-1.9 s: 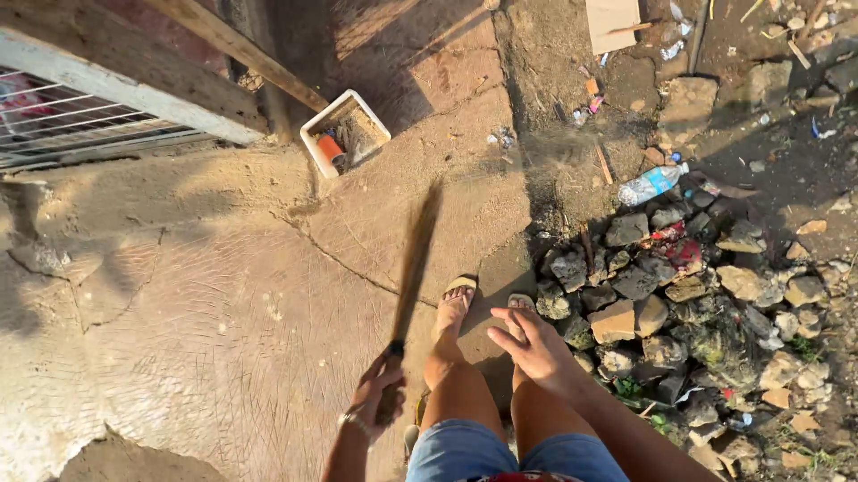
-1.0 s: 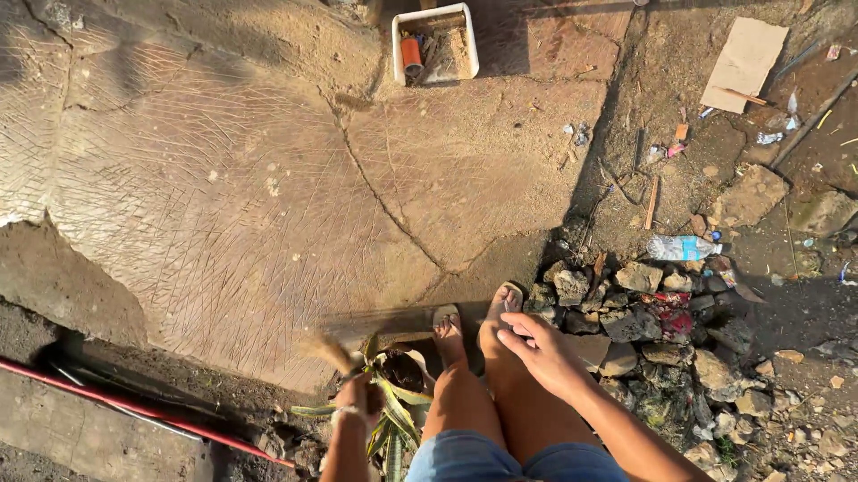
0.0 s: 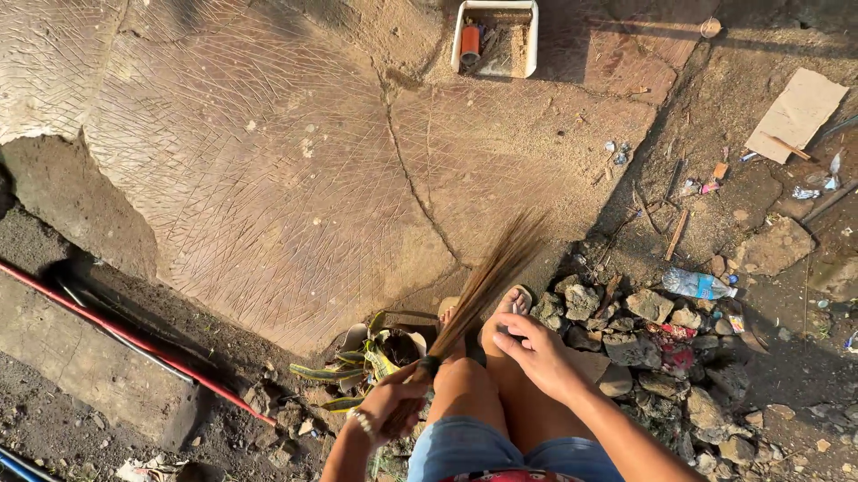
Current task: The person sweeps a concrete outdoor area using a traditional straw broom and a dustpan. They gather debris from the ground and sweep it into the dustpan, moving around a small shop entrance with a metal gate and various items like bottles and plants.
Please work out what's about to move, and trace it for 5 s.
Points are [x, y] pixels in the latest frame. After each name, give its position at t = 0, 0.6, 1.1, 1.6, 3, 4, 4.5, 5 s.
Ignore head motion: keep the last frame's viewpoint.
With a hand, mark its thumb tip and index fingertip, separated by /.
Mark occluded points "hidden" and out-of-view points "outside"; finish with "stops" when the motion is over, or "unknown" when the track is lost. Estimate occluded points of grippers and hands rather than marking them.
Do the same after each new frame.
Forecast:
straw broom: [463, 319] [593, 308] [485, 281] [384, 238] [437, 189] [574, 226] [415, 234] [567, 252]
left hand: [422, 390]/[424, 367] [536, 350]/[536, 328] [489, 345]/[485, 333] [395, 303]/[383, 284] [392, 257]/[388, 230] [544, 281]/[539, 261] [448, 273]/[437, 274] [522, 319]/[515, 301]
right hand: [499, 339]/[498, 319] [533, 334]/[536, 311] [539, 323]/[540, 304] [533, 309]/[533, 291] [504, 236]/[506, 226] [585, 267]/[583, 256] [618, 272]/[615, 260] [630, 268]/[632, 254]

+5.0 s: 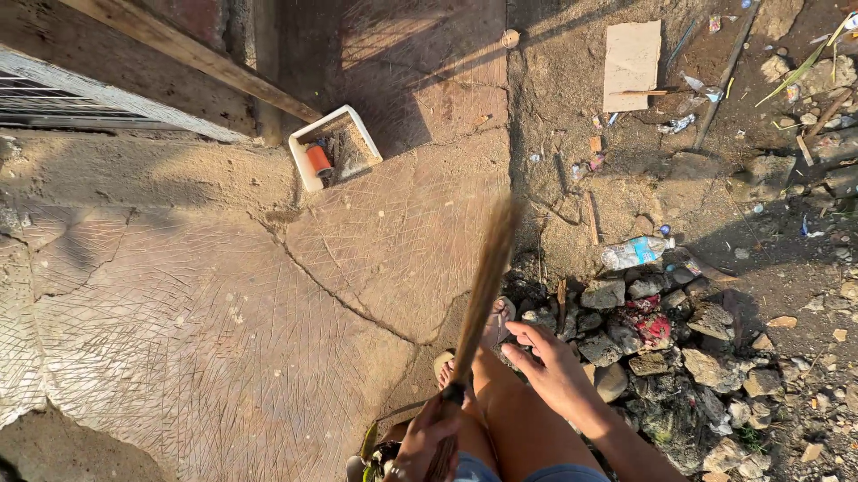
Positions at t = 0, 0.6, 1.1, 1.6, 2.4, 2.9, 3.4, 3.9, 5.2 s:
straw broom: [476, 321] [549, 299] [568, 306] [355, 353] [282, 316] [398, 305] [479, 304] [305, 475] outside
left hand: [456, 417]/[452, 391] [503, 406]/[500, 380] [531, 377]/[518, 362] [414, 367]/[401, 373] [338, 338]/[333, 347] [358, 391]/[360, 360] [470, 359]/[463, 336] [350, 461]/[351, 464] outside
right hand: [505, 350]/[508, 326] [518, 349]/[516, 330] [509, 358]/[510, 336] [497, 349]/[497, 329] [432, 322]/[436, 305] [419, 314]/[424, 295] [456, 374]/[456, 348] [454, 426]/[451, 402] [328, 470]/[331, 444]

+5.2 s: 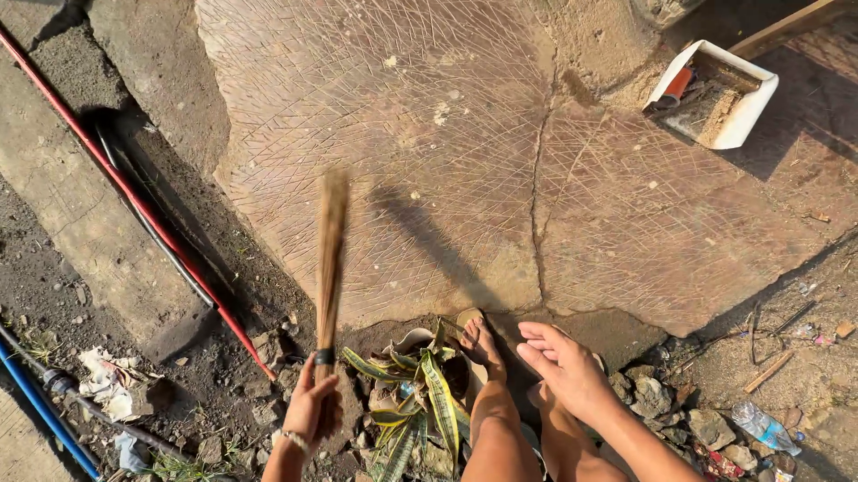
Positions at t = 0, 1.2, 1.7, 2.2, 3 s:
straw broom: [328, 295] [467, 279] [340, 224] [189, 213] [222, 143]
left hand: [339, 378]/[329, 353] [443, 359]/[434, 322] [372, 278]/[362, 263] [227, 250]/[220, 246] [259, 181]/[256, 180]
right hand: [522, 352]/[522, 329] [511, 294]/[508, 274] [472, 243]/[472, 226] [370, 184]/[380, 170] [313, 126]/[328, 114]

